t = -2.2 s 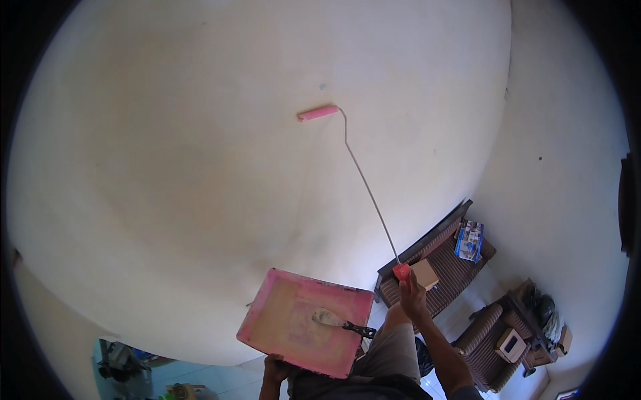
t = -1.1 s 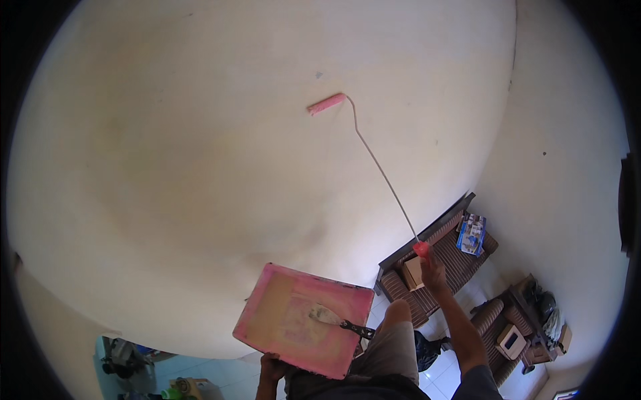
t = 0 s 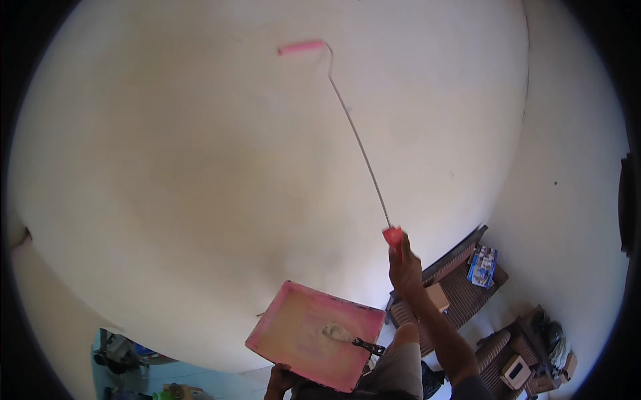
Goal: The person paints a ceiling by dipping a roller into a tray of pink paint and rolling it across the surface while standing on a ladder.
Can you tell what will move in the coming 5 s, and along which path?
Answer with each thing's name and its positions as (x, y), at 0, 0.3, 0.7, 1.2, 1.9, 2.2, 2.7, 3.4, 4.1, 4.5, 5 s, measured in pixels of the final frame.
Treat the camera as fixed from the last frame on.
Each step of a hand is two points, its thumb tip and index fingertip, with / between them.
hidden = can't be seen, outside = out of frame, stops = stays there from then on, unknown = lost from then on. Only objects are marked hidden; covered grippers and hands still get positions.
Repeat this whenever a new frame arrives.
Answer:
long-handled pink paint roller: (358, 137) (364, 140) (336, 49) (378, 198) (373, 330) (374, 329) (397, 334) (385, 334) (406, 333) (385, 328) (396, 208)
left hand: (285, 367)/(295, 355) (288, 366)/(298, 354) (289, 365)/(298, 355) (304, 370)/(298, 363) (291, 364)/(292, 363) (292, 364)/(294, 362) (290, 364)/(295, 359) stops
right hand: (393, 249)/(401, 232) (403, 245)/(410, 228) (382, 152)/(392, 137) (426, 298)/(432, 289) (455, 343)/(454, 328) (459, 341)/(457, 326) (487, 342)/(483, 327) (465, 344)/(463, 330) (497, 339)/(492, 325) (469, 350)/(478, 336) (444, 325)/(443, 316)

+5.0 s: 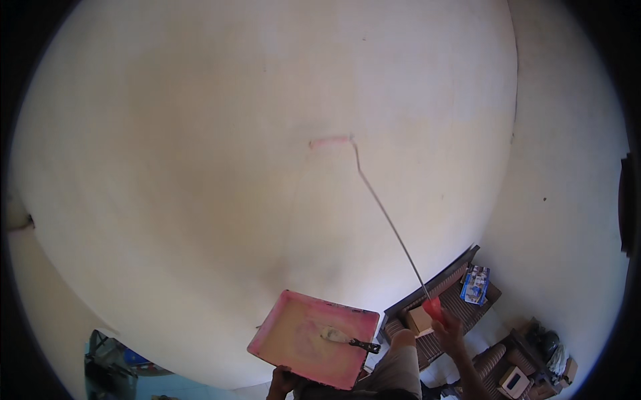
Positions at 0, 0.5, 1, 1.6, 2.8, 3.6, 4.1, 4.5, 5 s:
long-handled pink paint roller: (390, 221) (354, 147) (333, 131) (327, 122) (291, 109) (343, 107) (351, 142) (383, 206) (389, 192)
right hand: (435, 322)/(434, 315) (382, 255)/(387, 242) (358, 232)/(369, 219) (354, 226)/(365, 211) (326, 218)/(338, 203) (369, 206)/(378, 194) (377, 244)/(386, 232) (402, 300)/(408, 290) (412, 276)/(417, 269)

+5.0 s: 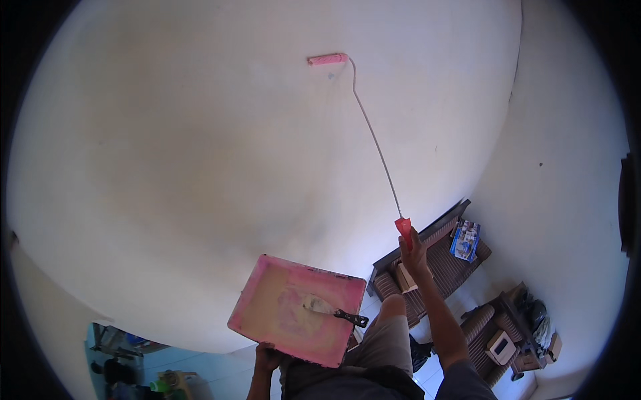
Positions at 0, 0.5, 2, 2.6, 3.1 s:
long-handled pink paint roller: (376, 140) (369, 183) (340, 106) (378, 168) (386, 101)
right hand: (402, 238)/(408, 230) (399, 276)/(404, 266) (381, 219)/(391, 206) (400, 264)/(409, 256) (411, 196)/(418, 190)

